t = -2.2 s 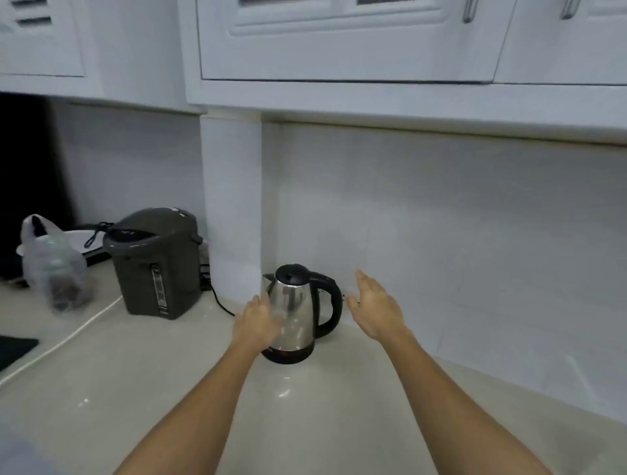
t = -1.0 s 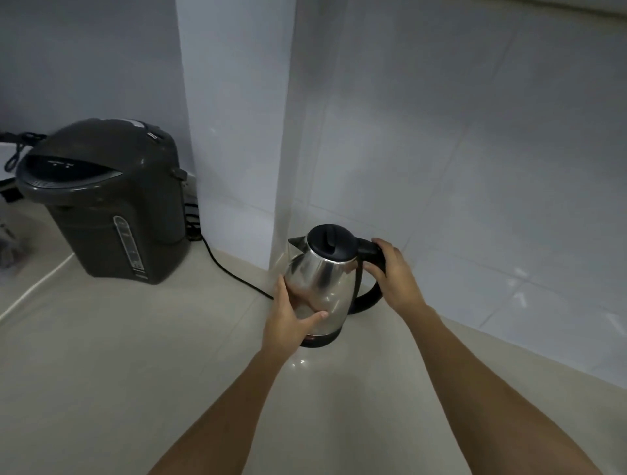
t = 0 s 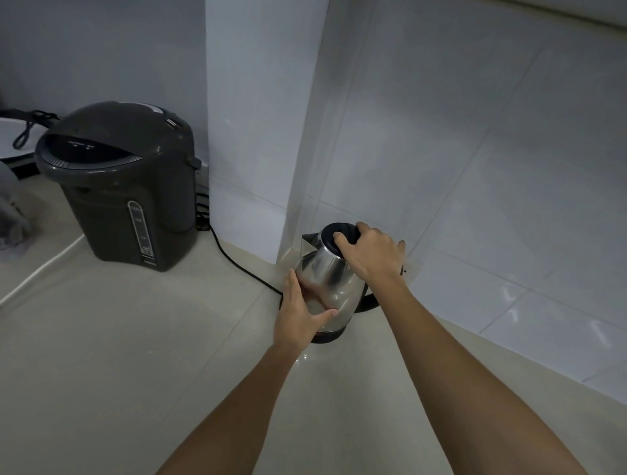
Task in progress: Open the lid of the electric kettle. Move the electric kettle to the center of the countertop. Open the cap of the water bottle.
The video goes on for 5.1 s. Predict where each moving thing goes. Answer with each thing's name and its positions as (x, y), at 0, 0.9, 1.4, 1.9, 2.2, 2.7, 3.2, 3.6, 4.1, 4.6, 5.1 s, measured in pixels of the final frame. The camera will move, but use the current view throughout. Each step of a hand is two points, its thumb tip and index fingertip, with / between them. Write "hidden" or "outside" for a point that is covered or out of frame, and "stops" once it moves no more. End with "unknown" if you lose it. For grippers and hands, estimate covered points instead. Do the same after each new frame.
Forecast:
stainless steel electric kettle: (330, 283) (333, 284) (336, 274) (447, 323) (501, 408) (516, 440) stops
left hand: (340, 311)/(289, 266) (338, 314)/(296, 265) (343, 306)/(310, 256) (458, 368)/(422, 309) (511, 455)/(480, 396) outside/(484, 431) outside/(484, 424) outside/(528, 468) outside outside outside
right hand: (339, 231)/(356, 239) (411, 254)/(399, 246) (396, 264)/(402, 251) (536, 325)/(542, 310) (603, 424)/(606, 410) (620, 473)/(623, 457) outside/(620, 466) outside outside outside outside

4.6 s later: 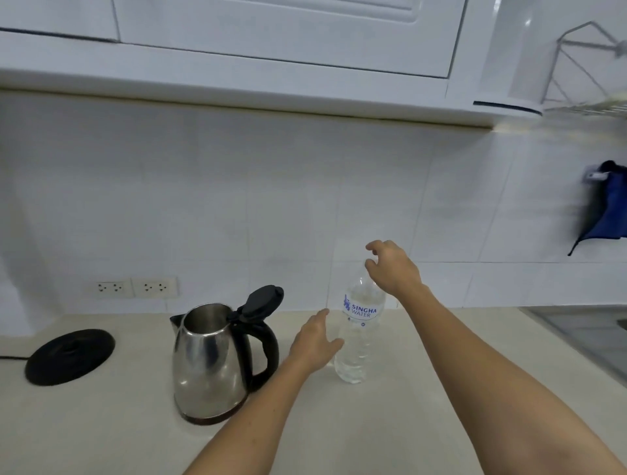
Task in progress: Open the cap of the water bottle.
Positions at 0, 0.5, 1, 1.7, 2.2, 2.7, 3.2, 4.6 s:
clear plastic water bottle: (361, 321) (363, 319) (363, 318) (277, 389) (144, 431) (101, 434) (97, 441) (97, 430)
white bottle cap: (370, 261) (369, 261) (371, 262) (293, 293) (145, 326) (87, 334) (73, 339) hidden
left hand: (341, 338)/(324, 308) (378, 331)/(340, 296) (378, 330)/(349, 311) (293, 401)/(276, 357) (162, 444)/(157, 383) (129, 447)/(98, 363) (132, 448)/(86, 376) (120, 419)/(80, 364)
right hand: (371, 258)/(370, 244) (359, 266)/(368, 268) (358, 267)/(369, 268) (280, 300)/(294, 303) (139, 334)/(154, 336) (63, 346)/(96, 334) (69, 349)/(101, 334) (38, 348)/(76, 303)

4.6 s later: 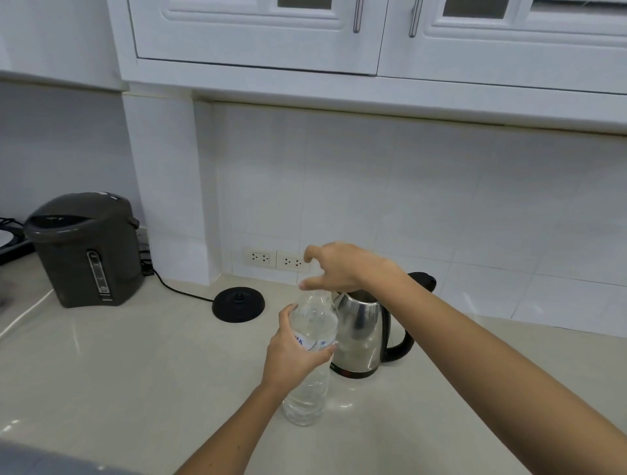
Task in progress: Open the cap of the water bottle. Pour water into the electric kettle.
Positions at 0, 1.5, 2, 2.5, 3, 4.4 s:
clear plastic water bottle: (312, 353) (310, 348) (316, 316) (304, 309) (295, 305) (289, 294)
left hand: (338, 347)/(299, 305) (330, 368)/(300, 332) (332, 330)/(307, 295) (313, 321)/(303, 284) (303, 318)/(297, 281) (295, 311)/(292, 272)
right hand: (301, 285)/(308, 260) (390, 416)/(394, 403) (413, 299)/(410, 273) (413, 312)/(417, 278) stops

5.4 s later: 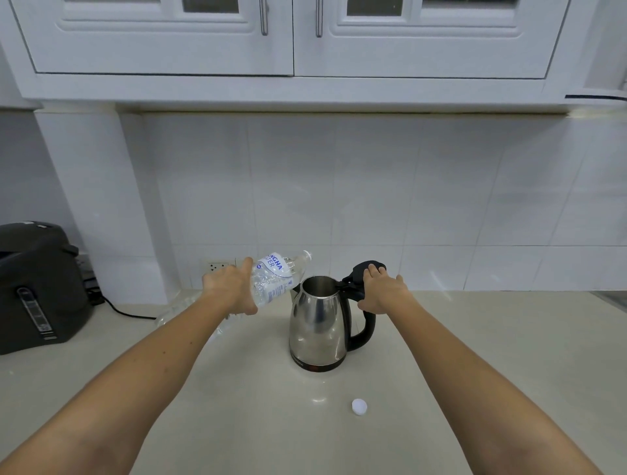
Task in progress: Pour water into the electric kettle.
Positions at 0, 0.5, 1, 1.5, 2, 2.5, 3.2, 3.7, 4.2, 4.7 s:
clear plastic water bottle: (243, 292) (239, 286) (239, 285) (239, 285) (239, 284) (236, 283) (234, 284) stops

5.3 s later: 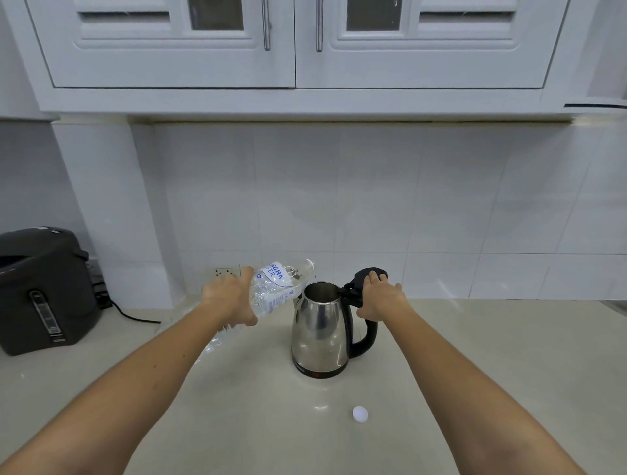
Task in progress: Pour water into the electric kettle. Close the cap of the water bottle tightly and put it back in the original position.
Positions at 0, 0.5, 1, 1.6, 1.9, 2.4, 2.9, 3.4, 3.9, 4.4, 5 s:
clear plastic water bottle: (245, 303) (269, 337) (277, 357) (276, 361) (276, 361) (277, 360) (278, 359) (279, 359) (278, 359) (279, 359) (274, 361)
white bottle cap: (360, 414) (360, 414) (360, 414) (350, 411) (346, 410) (271, 285) (266, 295) (268, 296) (267, 296) (265, 295) (272, 295)
left hand: (250, 318)/(245, 278) (285, 344)/(264, 308) (300, 370)/(269, 339) (294, 387)/(263, 355) (295, 386)/(264, 358) (294, 387)/(264, 355) (295, 388)/(266, 354) (295, 387)/(266, 357) (295, 389)/(266, 359) (295, 387)/(265, 358) (278, 417)/(278, 368)
right hand: (363, 309)/(370, 275) (362, 313)/(370, 275) (362, 313)/(367, 275) (343, 422)/(352, 395) (348, 412)/(347, 407) (274, 286)/(282, 281) (276, 301)/(260, 293) (282, 302)/(264, 295) (253, 295)/(288, 294) (264, 298)/(272, 286) (259, 297)/(280, 299)

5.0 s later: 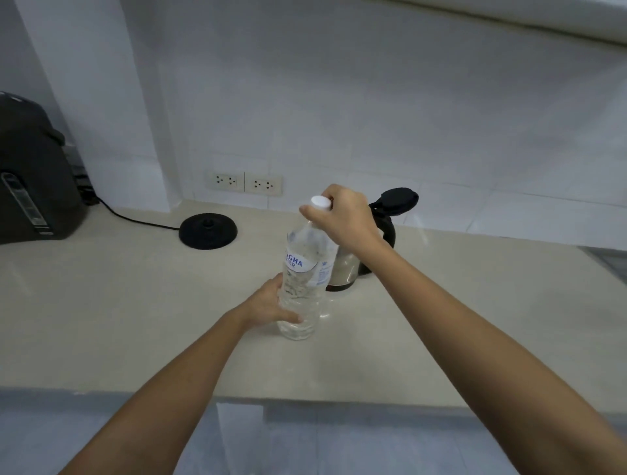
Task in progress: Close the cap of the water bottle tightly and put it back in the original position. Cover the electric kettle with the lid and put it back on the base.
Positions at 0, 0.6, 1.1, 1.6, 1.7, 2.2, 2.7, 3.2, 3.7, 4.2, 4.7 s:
stainless steel electric kettle: (347, 264) (347, 264) (347, 264) (347, 264) (347, 264) (347, 264) (341, 244) (340, 247) (339, 248) (338, 250) (336, 245)
clear plastic water bottle: (308, 271) (441, 236) (473, 229) (469, 231) stops
white bottle cap: (320, 203) (474, 156) (502, 175) (496, 181) stops
left hand: (304, 321)/(299, 279) (436, 276)/(418, 245) (468, 261)/(443, 242) (457, 262)/(439, 245) (454, 261)/(440, 244) (404, 246)/(403, 234) (332, 247)/(312, 222) (341, 250)/(311, 221) (339, 252)/(313, 221) (338, 253)/(312, 222) (338, 253)/(320, 223)
right hand: (302, 205)/(321, 210) (449, 166)/(462, 165) (484, 184)/(488, 181) (480, 188)/(482, 184) (481, 188)/(480, 183) (442, 194)/(441, 182) (398, 203)/(397, 194) (337, 211)/(336, 191) (338, 198)/(344, 192) (344, 198)/(340, 192) (370, 221)/(379, 208)

